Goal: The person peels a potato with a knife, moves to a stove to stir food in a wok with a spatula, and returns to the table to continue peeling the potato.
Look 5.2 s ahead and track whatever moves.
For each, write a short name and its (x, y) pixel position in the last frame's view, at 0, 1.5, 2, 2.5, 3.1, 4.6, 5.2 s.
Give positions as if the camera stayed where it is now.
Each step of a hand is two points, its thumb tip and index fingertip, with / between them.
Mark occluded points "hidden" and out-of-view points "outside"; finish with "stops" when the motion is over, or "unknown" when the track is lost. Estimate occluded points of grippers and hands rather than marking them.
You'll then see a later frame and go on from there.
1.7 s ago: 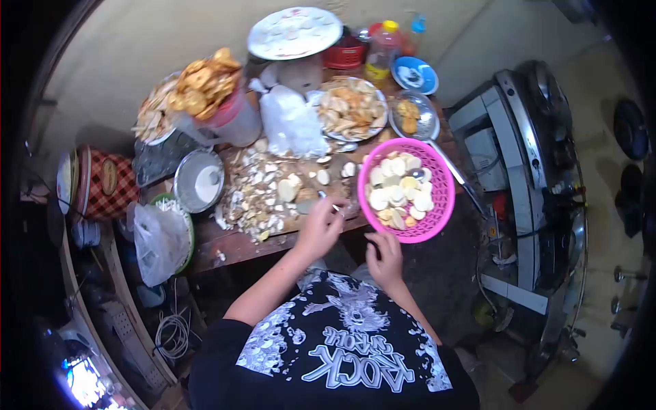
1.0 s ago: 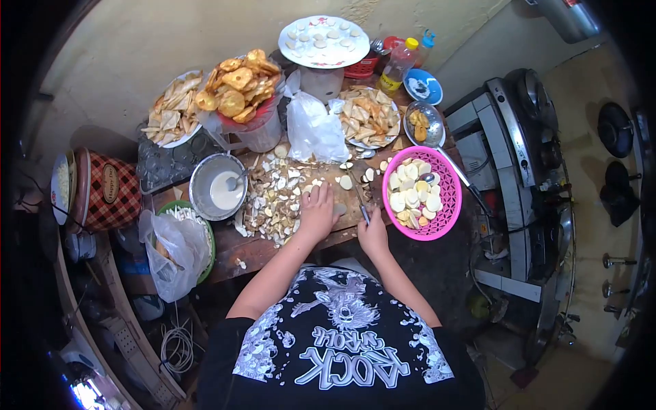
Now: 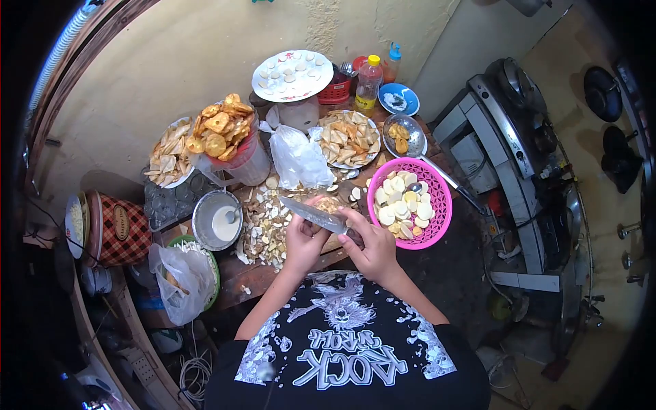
kitchen knife: (322, 218) (313, 209) (316, 213) (323, 208) (324, 226) (308, 243) (315, 226)
cut potato chunk: (322, 210) (312, 223) (312, 233) (309, 229) (303, 233) (306, 229) (313, 239)
left hand: (333, 226)/(321, 197) (316, 234)/(300, 211) (315, 241)/(303, 222) (316, 238)/(301, 220) (286, 222)/(304, 218) (293, 222)/(315, 223) (304, 240)/(304, 222)
right hand: (341, 236)/(345, 207) (332, 232)/(332, 208) (333, 235)/(329, 221) (338, 226)/(330, 222) (337, 239)/(341, 214) (331, 256)/(326, 223) (332, 247)/(323, 224)

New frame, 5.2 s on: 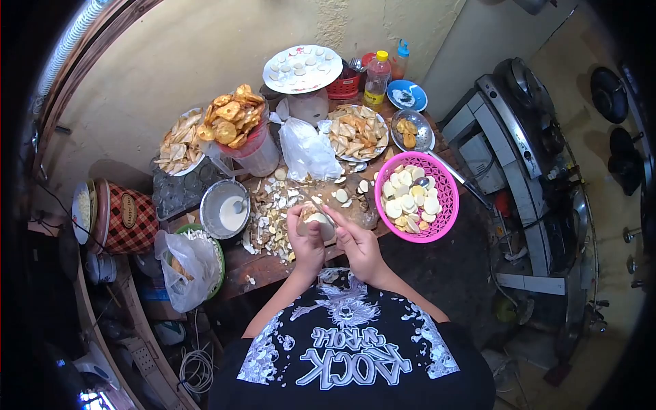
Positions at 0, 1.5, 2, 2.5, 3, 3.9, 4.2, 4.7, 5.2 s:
kitchen knife: (322, 210) (302, 223) (310, 213) (313, 210) (342, 199) (312, 241) (307, 231) (303, 211) (310, 214)
left hand: (310, 223)/(311, 208) (307, 222)/(304, 211) (297, 211)/(304, 206) (301, 210)/(304, 210) (295, 199)/(315, 204) (306, 205)/(324, 213) (300, 207)/(317, 208) (295, 212)/(302, 208) (299, 214)/(307, 210)
right hand: (338, 231)/(329, 209) (320, 243)/(324, 209) (324, 228)/(323, 207) (326, 223)/(325, 207) (345, 218)/(349, 202) (332, 250)/(328, 217) (326, 247)/(325, 214) (320, 230)/(323, 202) (325, 229)/(323, 206)

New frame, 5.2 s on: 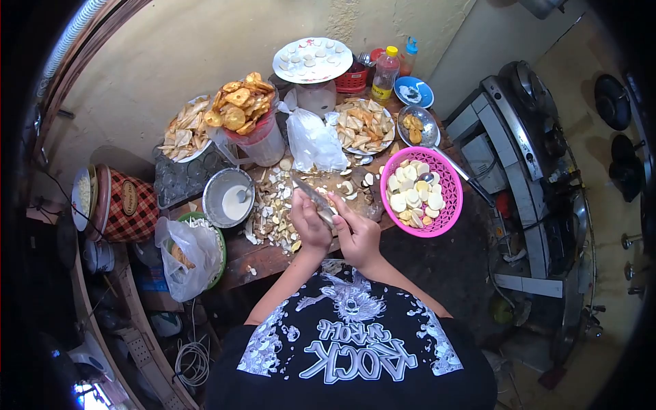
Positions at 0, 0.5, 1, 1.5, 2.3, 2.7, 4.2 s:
kitchen knife: (320, 201) (356, 188) (323, 213) (324, 216) (361, 180) (323, 223) (354, 174)
cut potato chunk: (324, 212) (318, 205) (319, 199) (326, 202) (315, 204) (329, 208) (334, 213)
left hand: (308, 200)/(315, 198) (299, 187)/(321, 189) (308, 185)/(326, 192) (316, 187)/(330, 196) (297, 190)/(310, 189) (312, 188)/(332, 191) (320, 188)/(335, 192)
right hand: (334, 216)/(333, 194) (360, 204)/(362, 194) (343, 224)/(339, 192) (342, 226)/(339, 192) (368, 192)/(361, 186) (342, 230)/(342, 194) (368, 188)/(355, 182)

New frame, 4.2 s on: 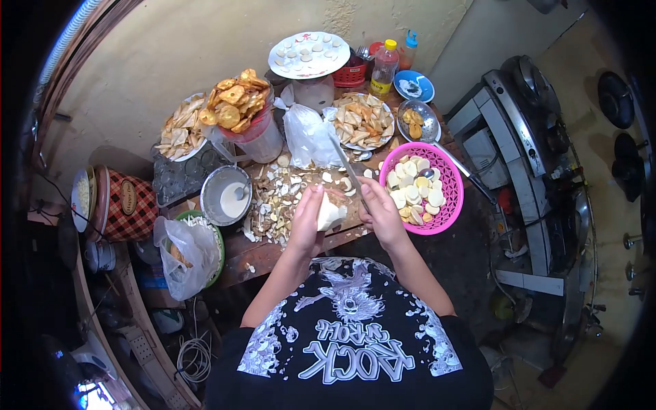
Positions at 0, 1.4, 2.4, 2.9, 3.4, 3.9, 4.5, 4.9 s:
kitchen knife: (350, 172) (311, 229) (343, 188) (313, 220) (312, 205) (331, 198) (312, 213) (336, 195)
cut potato chunk: (329, 212) (326, 213) (316, 210) (318, 208) (317, 201) (314, 209) (318, 205) (322, 213)
left hand: (315, 187)/(330, 191) (331, 207)/(317, 199) (297, 188)/(317, 192) (302, 191)/(316, 193) (300, 195)/(301, 195) (295, 188)/(307, 188) (300, 193)/(307, 194) (303, 193)/(311, 196)
right hand: (364, 187)/(351, 180) (334, 245)/(332, 213) (355, 201)/(359, 182) (335, 231)/(334, 199) (329, 222)/(330, 196) (341, 210)/(335, 192) (329, 227)/(329, 194) (343, 206)/(336, 190)

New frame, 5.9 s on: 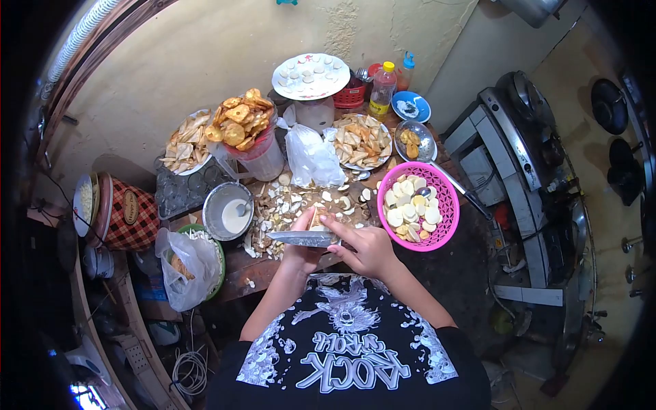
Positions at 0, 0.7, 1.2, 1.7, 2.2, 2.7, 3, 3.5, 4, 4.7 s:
kitchen knife: (311, 239) (309, 242) (305, 244) (301, 235) (302, 227) (323, 195) (352, 195) (308, 220) (300, 217) (332, 188)
cut potato chunk: (319, 224) (317, 227) (318, 232) (316, 228) (315, 226) (313, 222) (310, 221) (311, 211) (306, 211) (312, 217)
left hand: (306, 209)/(321, 209) (297, 216)/(308, 216) (301, 221)/(307, 221) (299, 220)/(305, 219) (302, 215)/(303, 214) (310, 206)/(310, 209) (296, 205)/(305, 210) (294, 197)/(313, 198) (289, 204)/(304, 203) (292, 202)/(302, 202)
right hand: (331, 250)/(326, 219) (326, 255)/(325, 221) (328, 256)/(326, 226) (323, 251)/(322, 221) (321, 242)/(320, 220) (339, 212)/(332, 219) (356, 207)/(356, 204) (323, 232)/(324, 203) (314, 234)/(317, 207) (338, 206)/(341, 201)

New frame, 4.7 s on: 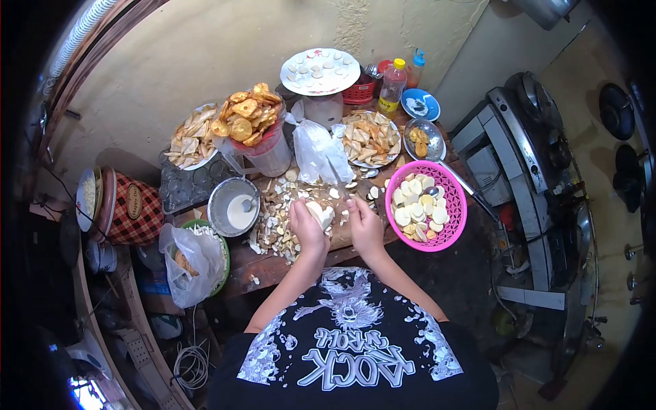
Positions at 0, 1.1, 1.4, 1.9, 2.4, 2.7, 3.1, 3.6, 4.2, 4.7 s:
kitchen knife: (341, 187) (317, 220) (343, 199) (314, 235) (317, 213) (350, 199) (317, 228) (319, 218) (322, 232) (322, 243)
cut potato chunk: (320, 215) (321, 228) (325, 225) (322, 221) (321, 225) (320, 223) (318, 221) (320, 231) (326, 228) (330, 228)
left hand: (300, 200)/(310, 200) (309, 204)/(315, 206) (313, 204)/(328, 205) (311, 204)/(320, 209) (308, 205)/(310, 211) (306, 201)/(320, 207) (306, 206)/(317, 207) (306, 213)/(310, 215) (316, 208)/(328, 212) (324, 207)/(331, 214)
right hand: (347, 205)/(350, 200) (333, 232)/(332, 213) (349, 213)/(343, 204) (335, 245)/(332, 214) (332, 230)/(329, 212) (356, 209)/(351, 204) (334, 241)/(333, 212) (334, 234)/(332, 218) (342, 242)/(338, 211) (343, 252)/(337, 218)

